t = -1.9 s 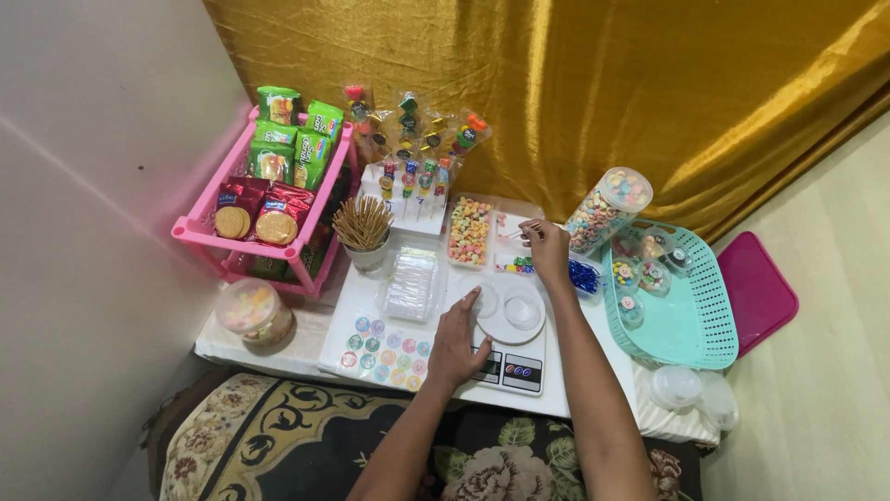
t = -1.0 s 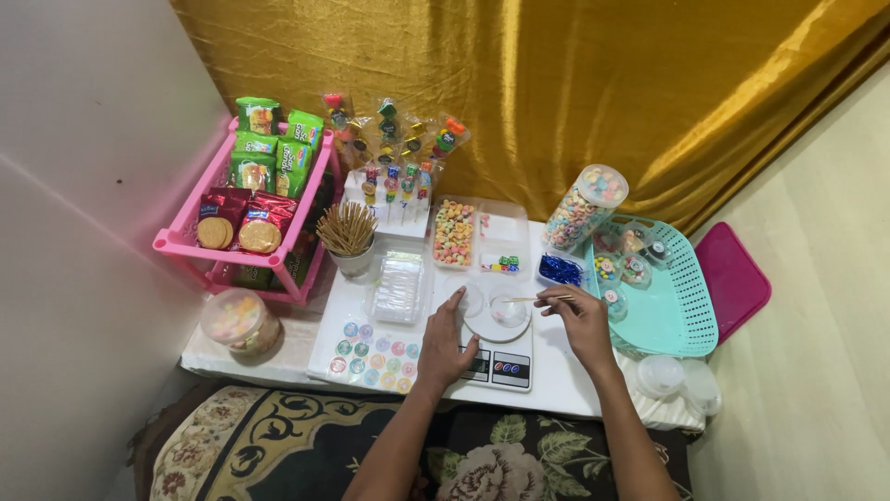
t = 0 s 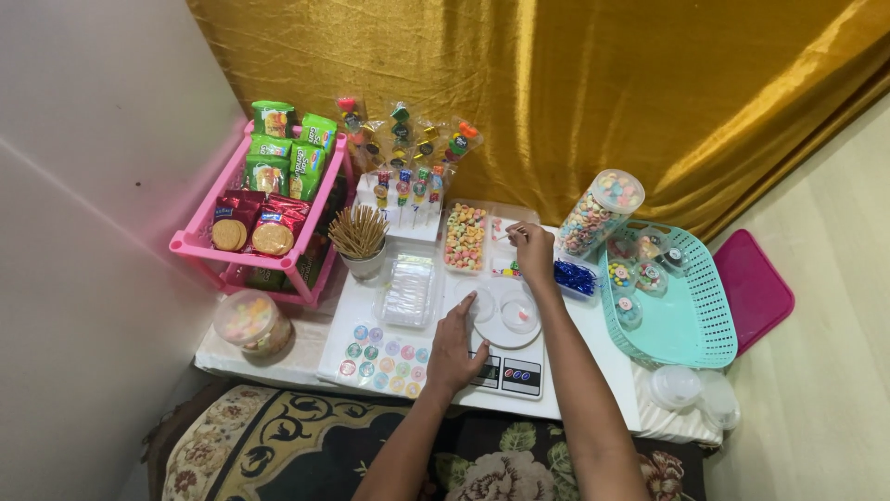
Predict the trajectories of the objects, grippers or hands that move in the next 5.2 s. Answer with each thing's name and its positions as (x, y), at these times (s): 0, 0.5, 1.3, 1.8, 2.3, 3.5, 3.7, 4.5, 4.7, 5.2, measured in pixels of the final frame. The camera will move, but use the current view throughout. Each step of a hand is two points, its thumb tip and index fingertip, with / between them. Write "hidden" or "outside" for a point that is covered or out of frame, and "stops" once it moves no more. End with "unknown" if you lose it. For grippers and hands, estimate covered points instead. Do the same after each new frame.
small wooden tongs: (515, 231) (518, 229) (530, 242) (522, 234) (522, 235) (528, 231) (540, 234) (551, 246) (522, 232) (522, 235)
right hand: (512, 229)/(506, 227) (522, 228)/(511, 224) (545, 243)/(533, 237) (528, 234)/(517, 231) (529, 237)/(517, 228) (531, 231)/(523, 225) (548, 236)/(540, 230) (560, 244)/(548, 242) (532, 231)/(522, 227) (534, 239)/(523, 230)

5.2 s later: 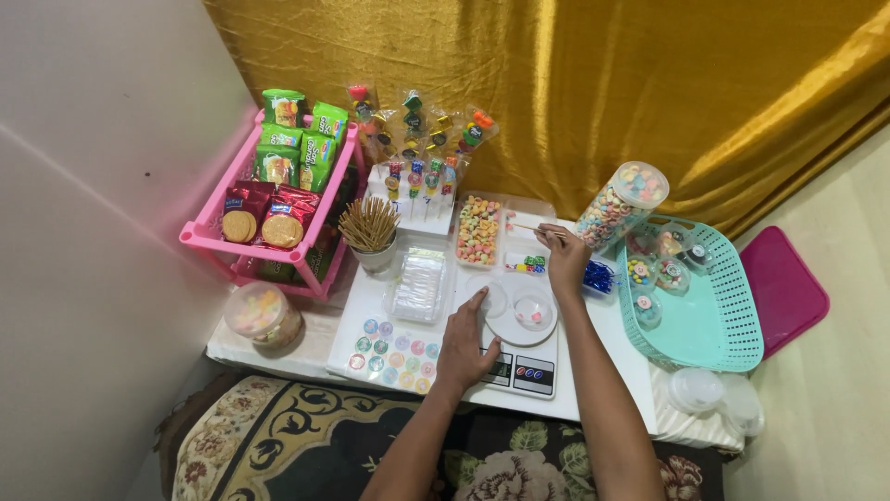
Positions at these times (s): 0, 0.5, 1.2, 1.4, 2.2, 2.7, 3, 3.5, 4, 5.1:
small wooden tongs: (537, 230) (534, 231) (591, 303) (573, 326) (572, 328) (574, 322) (582, 330) (535, 267) (518, 250) (566, 296)
right hand: (549, 234)/(538, 225) (540, 231)/(528, 227) (595, 303)/(584, 299) (583, 331)/(569, 325) (575, 345)/(564, 335) (572, 347)/(564, 339) (586, 341)/(576, 335) (538, 268)/(530, 264) (511, 250)/(502, 246) (570, 295)/(558, 292)

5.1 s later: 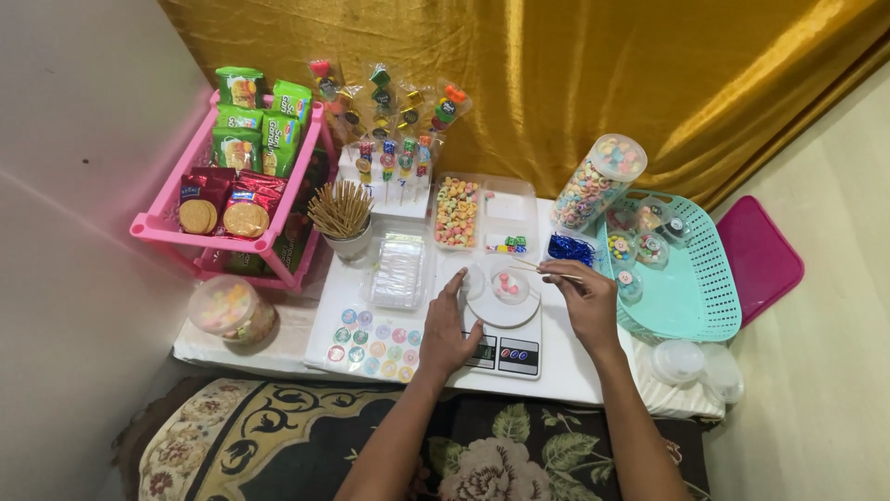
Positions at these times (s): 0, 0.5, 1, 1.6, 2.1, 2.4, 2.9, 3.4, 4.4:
small wooden tongs: (547, 273) (483, 222) (503, 224) (550, 248) (475, 219) (483, 218) (506, 225) (482, 221) (481, 218)
right hand: (550, 273)/(539, 270) (480, 224)/(471, 220) (509, 223)/(498, 217) (546, 250)/(535, 245) (467, 222)/(459, 218) (477, 219)/(465, 216) (505, 224)/(495, 220) (480, 224)/(467, 220) (480, 219)/(469, 217)

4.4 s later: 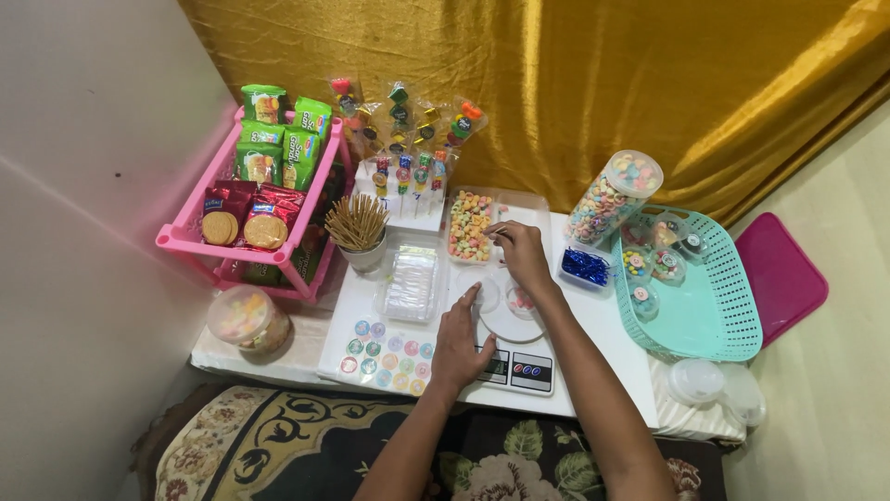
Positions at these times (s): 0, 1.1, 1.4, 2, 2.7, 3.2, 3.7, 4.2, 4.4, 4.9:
small wooden tongs: (495, 232) (559, 285) (557, 254) (498, 228) (561, 287) (552, 266) (485, 235) (505, 231) (542, 251) (557, 269)
right hand: (494, 233)/(484, 232) (573, 278)/(561, 281) (554, 249)/(543, 250) (496, 227)/(490, 232) (571, 280)/(563, 281) (552, 258)/(545, 263) (475, 239)/(471, 237) (496, 229)/(490, 229) (542, 248)/(536, 250) (564, 266)/(558, 265)

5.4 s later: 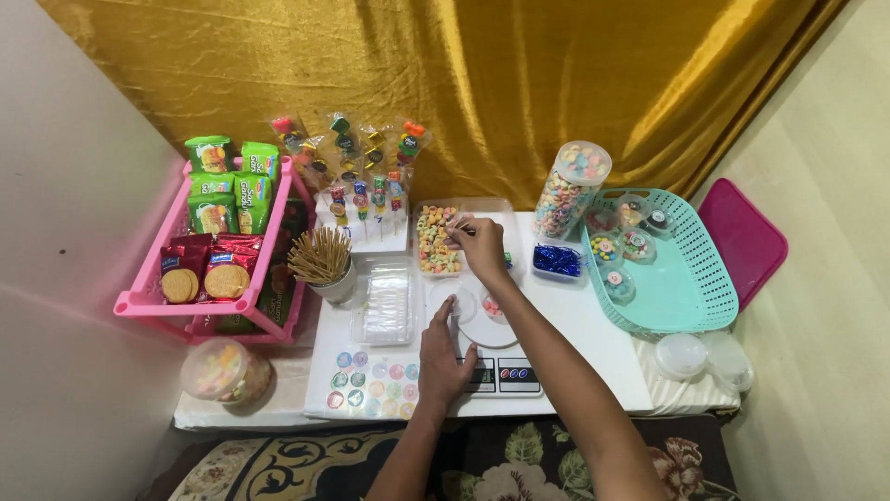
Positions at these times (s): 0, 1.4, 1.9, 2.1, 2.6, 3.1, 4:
small wooden tongs: (460, 227) (446, 247) (445, 231) (438, 238) (438, 242) (491, 253) (453, 242)
right hand: (448, 230)/(445, 231) (444, 255)/(436, 253) (437, 232)/(434, 231) (430, 239)/(426, 236) (429, 246)/(428, 248) (490, 249)/(483, 248) (444, 245)/(439, 242)

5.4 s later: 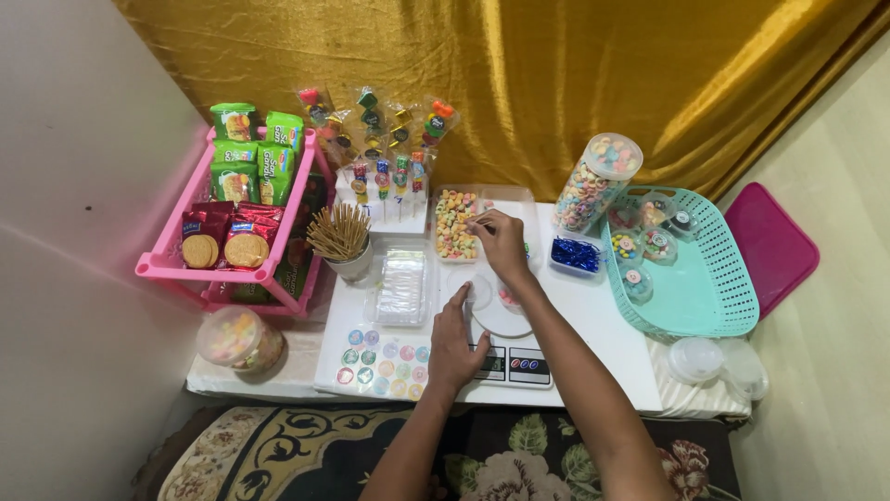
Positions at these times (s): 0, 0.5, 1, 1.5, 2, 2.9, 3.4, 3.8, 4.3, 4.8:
small wooden tongs: (478, 225) (553, 269) (523, 232) (487, 205) (486, 223) (481, 242) (493, 246) (494, 226) (493, 204) (490, 203)
right hand: (468, 223)/(466, 227) (556, 265)/(548, 269) (526, 231)/(521, 230) (475, 207)/(477, 210) (478, 226)/(475, 225) (480, 248)/(474, 252) (488, 243)/(483, 250) (495, 221)/(485, 226) (496, 199)/(483, 205) (492, 197)/(481, 200)

